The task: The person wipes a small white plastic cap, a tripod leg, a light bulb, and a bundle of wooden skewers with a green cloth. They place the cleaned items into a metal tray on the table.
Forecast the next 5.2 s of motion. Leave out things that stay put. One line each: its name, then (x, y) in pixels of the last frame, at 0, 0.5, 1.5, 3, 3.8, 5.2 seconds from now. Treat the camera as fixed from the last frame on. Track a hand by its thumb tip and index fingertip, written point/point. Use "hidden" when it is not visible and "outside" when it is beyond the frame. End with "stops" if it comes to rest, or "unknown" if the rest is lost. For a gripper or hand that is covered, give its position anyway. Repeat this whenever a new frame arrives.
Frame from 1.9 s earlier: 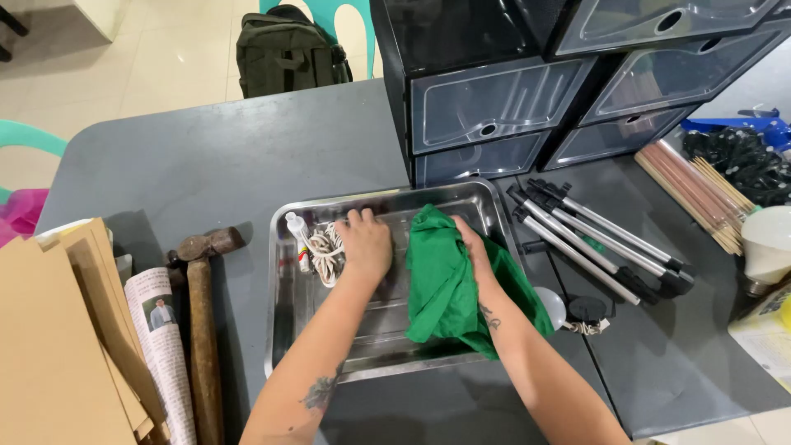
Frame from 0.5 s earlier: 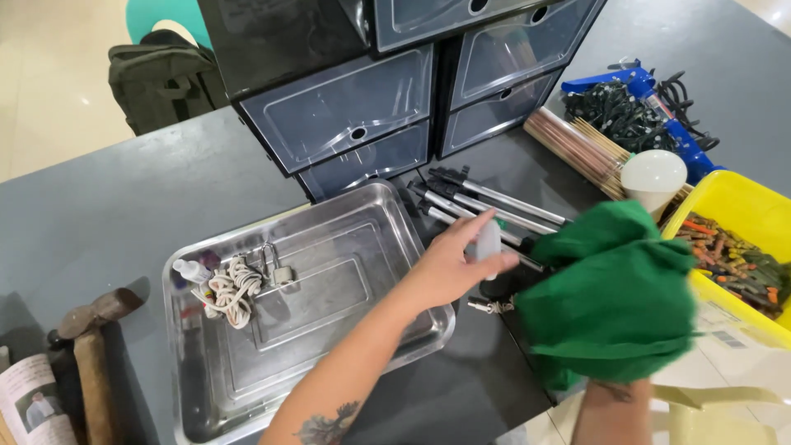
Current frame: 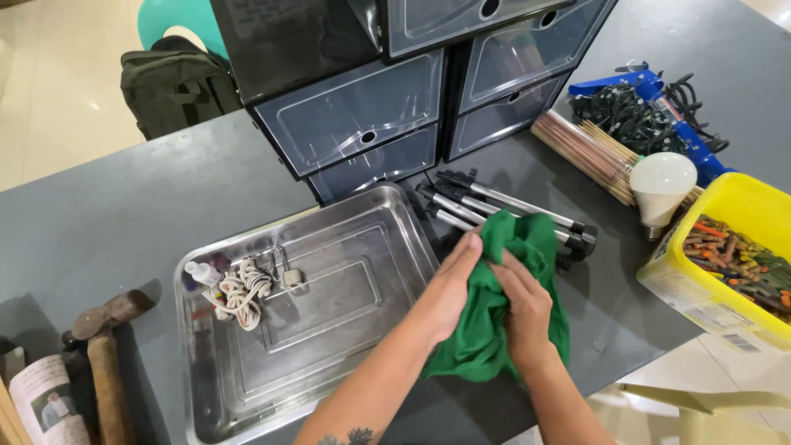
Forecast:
green cloth: (497, 297) (526, 308) (558, 300) (538, 314) (498, 274) (639, 270)
small white plastic cap: (492, 258) (496, 272) (485, 279) (307, 253) stops
left hand: (473, 237)/(496, 226) (500, 248)/(491, 235) (493, 297)/(502, 249) (521, 344)/(514, 249) (499, 294)/(501, 243) (513, 275)/(507, 260)
right hand: (498, 282)/(493, 258) (546, 272)/(537, 254) (554, 271)/(551, 255) (541, 270)/(550, 261) (474, 321)/(528, 245) (648, 294)/(693, 274)

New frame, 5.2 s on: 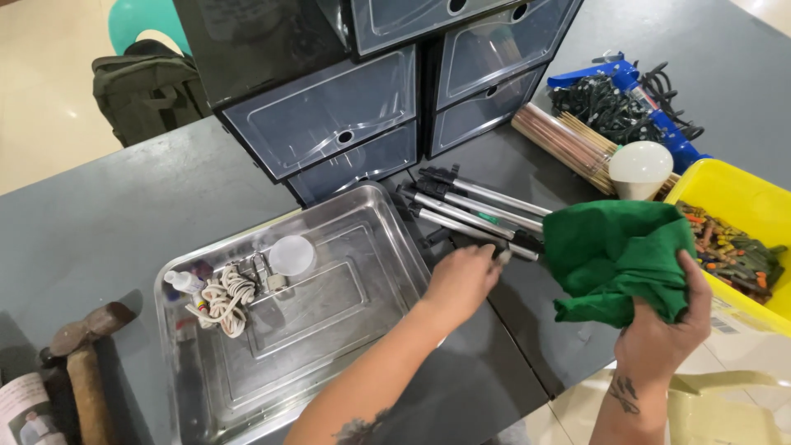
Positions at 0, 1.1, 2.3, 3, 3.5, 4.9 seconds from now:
green cloth: (618, 257) (504, 290) (415, 286) (615, 285) (599, 292) (367, 284)
small coiled white cable: (502, 256) hidden (255, 257) (252, 271) stops
small grey adapter plug: hidden hidden hidden hidden (472, 292) (309, 264)
left hand: (497, 269)/(491, 254) (499, 309)/(513, 308) (269, 260)/(246, 241) (458, 276)/(453, 250) (484, 298)/(485, 283) (342, 269)/(332, 245)
right hand: (629, 281)/(670, 258) (515, 292)/(525, 282) (441, 281)/(447, 248) (659, 297)/(693, 272) (627, 294)/(644, 279) (358, 277)/(352, 256)

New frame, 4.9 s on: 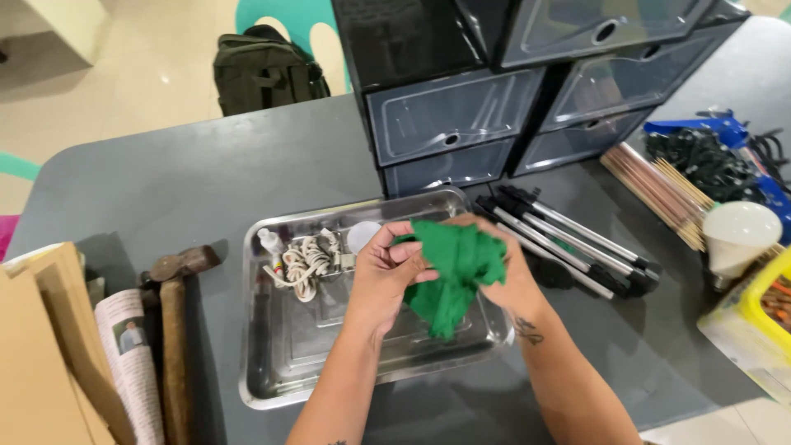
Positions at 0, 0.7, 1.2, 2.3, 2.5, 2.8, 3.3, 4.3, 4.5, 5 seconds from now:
green cloth: (455, 269) (489, 279) (585, 305) (571, 310) (575, 317) (606, 288) (615, 317) (637, 312) (645, 313) (656, 321)
small grey adapter plug: (405, 240) hidden hidden (278, 257) stops
round black cap: (552, 274) hidden hidden hidden hidden (546, 305) (558, 304) (404, 212) stops
left hand: (427, 253)/(421, 229) (276, 272)/(272, 261) (323, 258)/(318, 240) (568, 299)/(577, 294) (555, 310)/(572, 307) (536, 289)/(551, 263) (564, 326)/(539, 252) (411, 224)/(405, 198) (410, 228)/(406, 200) (561, 255)/(569, 234)
right hand: (447, 261)/(445, 241) (509, 280)/(495, 264) (600, 302)/(609, 286) (575, 312)/(584, 279) (561, 312)/(572, 282) (602, 296)/(602, 273) (570, 313)/(572, 293) (660, 320)/(682, 312) (670, 322)/(690, 311) (681, 334)/(712, 327)

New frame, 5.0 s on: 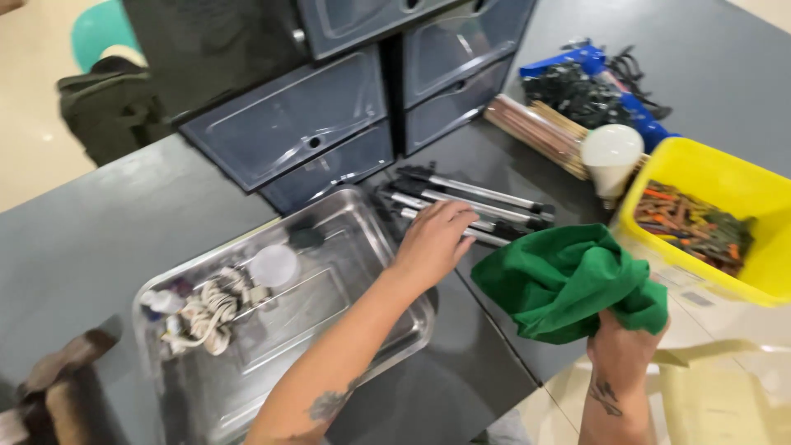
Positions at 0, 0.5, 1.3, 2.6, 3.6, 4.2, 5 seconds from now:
green cloth: (571, 282) (603, 296) (472, 216) (439, 243) (451, 268) (539, 255) (526, 251)
tripod leg with black clamp and brace: (476, 224) (478, 225) (447, 268) (379, 206) (313, 261) (362, 264) (362, 267)
plain silver tripod tube: (472, 235) (477, 235) (410, 286) (332, 297) (256, 289) (339, 279) (350, 270)
left hand: (471, 241)/(474, 219) (476, 248)/(481, 219) (437, 295)/(440, 272) (367, 271)/(360, 238) (301, 255)/(296, 240) (370, 257)/(360, 262) (366, 281)/(345, 253)
right hand: (594, 289)/(618, 275) (625, 308)/(647, 298) (475, 233)/(473, 217) (427, 271)/(421, 258) (454, 282)/(455, 262) (519, 270)/(525, 251) (510, 269)/(527, 241)

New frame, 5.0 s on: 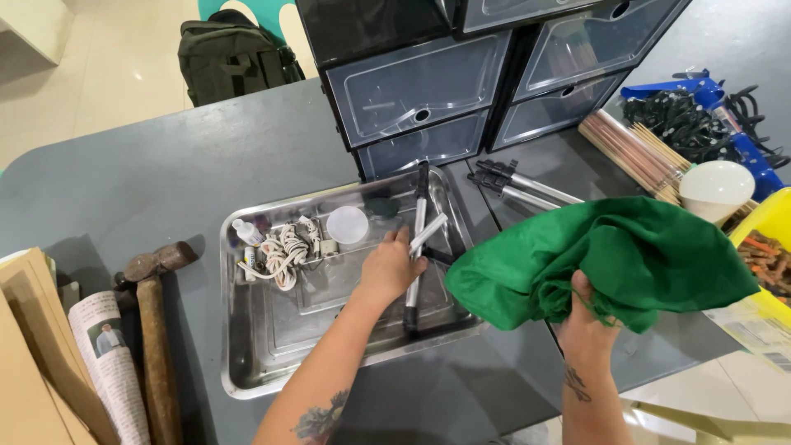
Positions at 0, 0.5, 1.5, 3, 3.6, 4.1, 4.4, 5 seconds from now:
green cloth: (599, 262) (607, 266) (462, 282) (397, 216) (391, 198) (438, 232) (405, 292) (400, 315)
tripod leg with black clamp and brace: (417, 247) (350, 277) (319, 283) stops
plain silver tripod tube: (414, 245) (334, 282) (432, 240) (392, 249) (410, 227) (384, 259) (363, 281) (367, 299)
left hand: (422, 260)/(406, 230) (331, 287)/(357, 263) (447, 253)/(445, 207) (351, 271)/(311, 216) (337, 312)/(345, 303) (294, 293)/(298, 287) (266, 288)/(268, 305) (277, 295)/(273, 308)
right hand: (579, 276)/(601, 253) (588, 276)/(610, 254) (439, 306)/(442, 272) (363, 242)/(372, 216) (393, 178)/(389, 159) (408, 234)/(414, 215) (408, 292)/(392, 265) (436, 312)/(404, 285)

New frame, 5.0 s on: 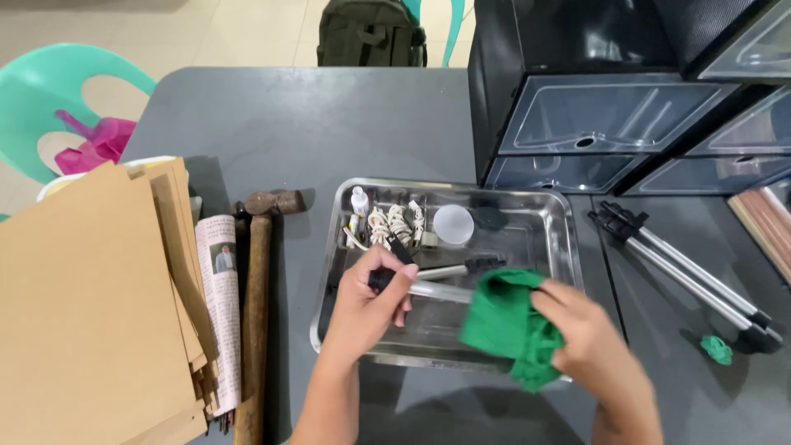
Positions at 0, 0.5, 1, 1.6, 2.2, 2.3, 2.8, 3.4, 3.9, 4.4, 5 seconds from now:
green cloth: (513, 324) (628, 316) (718, 323) (610, 255) outside outside outside (714, 334) (778, 347) outside (642, 321)
plain silver tripod tube: (447, 293) (419, 287) (403, 276) stops
pair of silver and black tripod legs: (682, 274) (682, 274) (682, 274) (682, 274) outside outside (780, 318) (758, 314) (708, 303) (751, 321) (664, 269)
left hand: (412, 270)/(404, 281) (378, 294)/(372, 281) (391, 281)/(384, 274) (510, 277)/(510, 269) (606, 305)/(604, 293) (627, 319)/(625, 295) (666, 380)/(603, 280) (651, 393)/(646, 359) (623, 356)/(648, 349) (624, 383)/(631, 340) (610, 353)/(607, 282)
right hand: (550, 332)/(529, 296) (653, 329)/(665, 301) (745, 320)/(765, 304) (632, 274)/(637, 238) (764, 285)/outside (782, 294)/outside outside (707, 314)/(709, 299) outside/(718, 276) (769, 290)/(696, 255) (626, 311)/(622, 301)

